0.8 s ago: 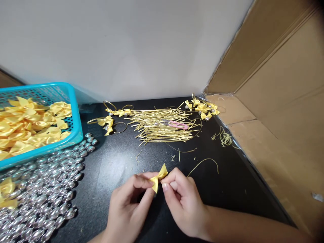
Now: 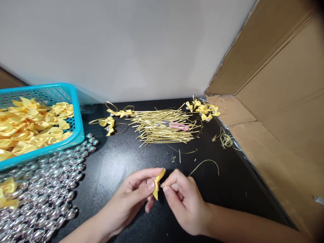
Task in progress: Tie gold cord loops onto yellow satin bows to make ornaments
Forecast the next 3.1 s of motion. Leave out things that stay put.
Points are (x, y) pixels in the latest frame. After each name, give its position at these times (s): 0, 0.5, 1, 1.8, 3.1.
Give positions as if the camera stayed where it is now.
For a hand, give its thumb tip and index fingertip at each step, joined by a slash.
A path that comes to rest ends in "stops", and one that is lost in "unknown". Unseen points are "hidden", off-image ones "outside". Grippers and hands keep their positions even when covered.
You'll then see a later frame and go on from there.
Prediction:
yellow satin bow with gold tie: (157, 183) (156, 182) (155, 183) (155, 185) (155, 189)
left hand: (156, 183)/(162, 173) (154, 183)/(154, 164) (152, 184)/(155, 166) (153, 186)/(160, 171) (155, 188)/(164, 178)

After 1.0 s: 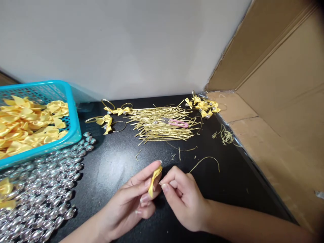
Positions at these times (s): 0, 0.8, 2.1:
yellow satin bow with gold tie: (154, 181) (154, 183) (155, 188)
left hand: (151, 183)/(154, 165) (152, 184)/(159, 169) (154, 187)/(164, 176)

